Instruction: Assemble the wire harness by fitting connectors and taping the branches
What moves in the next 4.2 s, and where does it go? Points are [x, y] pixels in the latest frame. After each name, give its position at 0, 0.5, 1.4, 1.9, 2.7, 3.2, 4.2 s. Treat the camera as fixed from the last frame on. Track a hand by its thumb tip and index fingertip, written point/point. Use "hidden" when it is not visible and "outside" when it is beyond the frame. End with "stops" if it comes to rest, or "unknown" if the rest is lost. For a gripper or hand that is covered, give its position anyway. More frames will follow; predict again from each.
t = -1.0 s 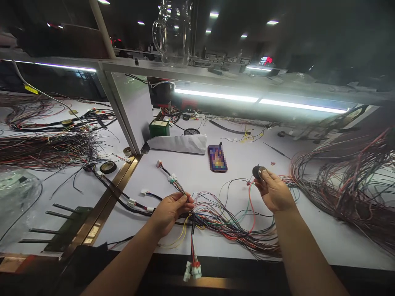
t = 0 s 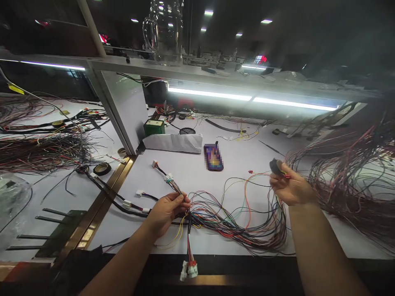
black tape roll: [276, 167] [286, 172] [263, 175] [268, 169] [195, 200] [186, 198] [188, 191]
left hand: [184, 197]/[186, 198] [184, 198]/[186, 199] [183, 198]/[186, 199] [184, 198]/[186, 200] [183, 197]/[187, 199] [185, 197]/[189, 189] [185, 198]/[189, 189]
right hand: [279, 165]/[279, 167] [288, 170]/[284, 170] [273, 167]/[263, 165] [270, 166]/[269, 159] [197, 207]/[192, 201] [192, 205]/[190, 208] [191, 193]/[191, 191]

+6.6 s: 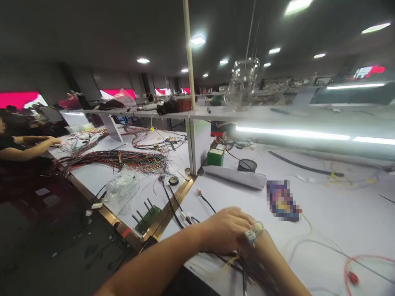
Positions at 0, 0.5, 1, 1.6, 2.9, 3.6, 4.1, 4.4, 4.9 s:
black tape roll: hidden [245, 237] [243, 236] [240, 236] hidden [260, 240] [247, 245] [247, 244] [255, 237]
multicolored wire harness: [250, 267] [263, 272] [264, 263] [268, 271] [271, 274] [270, 273] [271, 276] [272, 278] [267, 270]
left hand: [249, 248]/[250, 248] [244, 217]/[239, 224] [253, 227]/[255, 232] [243, 213]/[242, 218] [259, 247]/[255, 248] [252, 233]/[255, 235] [263, 243]/[262, 246] [258, 227]/[251, 232] [245, 235]/[242, 230]
right hand: [238, 236]/[235, 221] [244, 242]/[240, 230] [240, 223]/[237, 213] [250, 240]/[247, 234] [247, 242]/[246, 230] [256, 239]/[255, 231] [256, 245]/[254, 244] [257, 256]/[253, 242] [260, 240]/[254, 229]

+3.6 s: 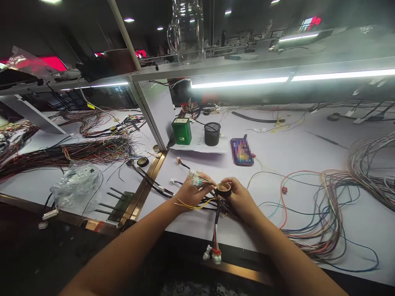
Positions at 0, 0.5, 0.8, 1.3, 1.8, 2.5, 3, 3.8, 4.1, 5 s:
black tape roll: [223, 189] [213, 197] [212, 197] [221, 188] hidden hidden [235, 175] stops
left hand: [215, 187]/[218, 187] [225, 191]/[225, 193] [220, 180]/[216, 186] [211, 190]/[210, 187] [213, 193]/[211, 191] [207, 200]/[207, 182] [207, 189]/[207, 184] [192, 200]/[194, 200] [201, 199]/[203, 206] [199, 195]/[204, 202]
right hand: [221, 190]/[221, 184] [221, 194]/[220, 194] [222, 202]/[217, 193] [225, 189]/[221, 182] [218, 190]/[214, 193] [227, 189]/[217, 183] [213, 191]/[210, 190] [216, 188]/[222, 183] stops

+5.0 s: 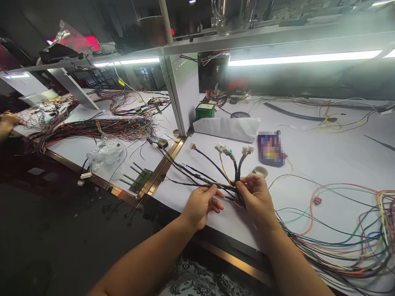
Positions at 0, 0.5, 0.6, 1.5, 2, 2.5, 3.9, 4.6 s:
small red connector: [285, 155] [285, 155] [285, 155] [285, 155] [304, 140] [200, 221] [220, 223] [204, 199]
left hand: [217, 185]/[220, 193] [221, 194]/[220, 188] [221, 195]/[220, 189] [219, 169]/[220, 175] [213, 178]/[206, 191] [216, 231]/[220, 231] [221, 227]/[226, 221] [204, 201]/[205, 196]
right hand: [238, 183]/[246, 180] [242, 182]/[251, 180] [242, 182]/[250, 179] [244, 184]/[240, 176] [314, 157]/[317, 165] [235, 246]/[234, 248] [227, 234]/[231, 240] [238, 230]/[239, 219]

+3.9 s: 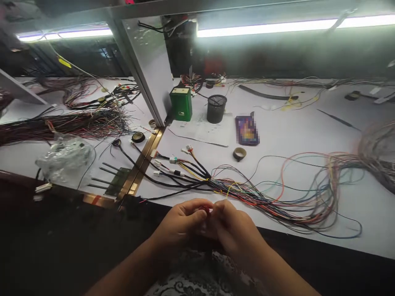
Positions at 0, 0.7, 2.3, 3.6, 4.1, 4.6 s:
small red connector: [204, 210] [184, 190] [174, 183] hidden hidden [165, 197]
left hand: [206, 214]/[210, 206] [187, 192]/[188, 187] [177, 183]/[177, 176] unknown
right hand: [212, 218]/[216, 223] [222, 212]/[222, 202] [202, 209]/[201, 200] unknown

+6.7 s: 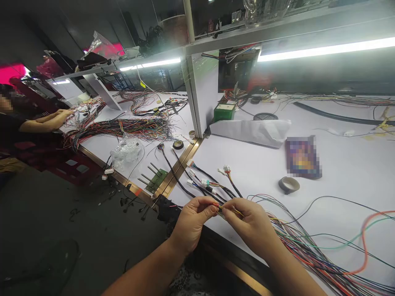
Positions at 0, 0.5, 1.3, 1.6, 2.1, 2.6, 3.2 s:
small red connector: [215, 206] [206, 194] [210, 202] [209, 205] [212, 207] [217, 207] [223, 192]
left hand: [217, 209]/[215, 203] [210, 198]/[207, 192] [206, 201]/[205, 195] [206, 201]/[205, 201] [210, 203]/[210, 206] [216, 203]/[214, 206] [214, 204]/[217, 199]
right hand: [224, 210]/[223, 214] [225, 205]/[225, 201] [223, 208]/[219, 208] [225, 209]/[223, 213] [223, 209]/[222, 214] [223, 208]/[219, 212] [230, 196]/[227, 197]

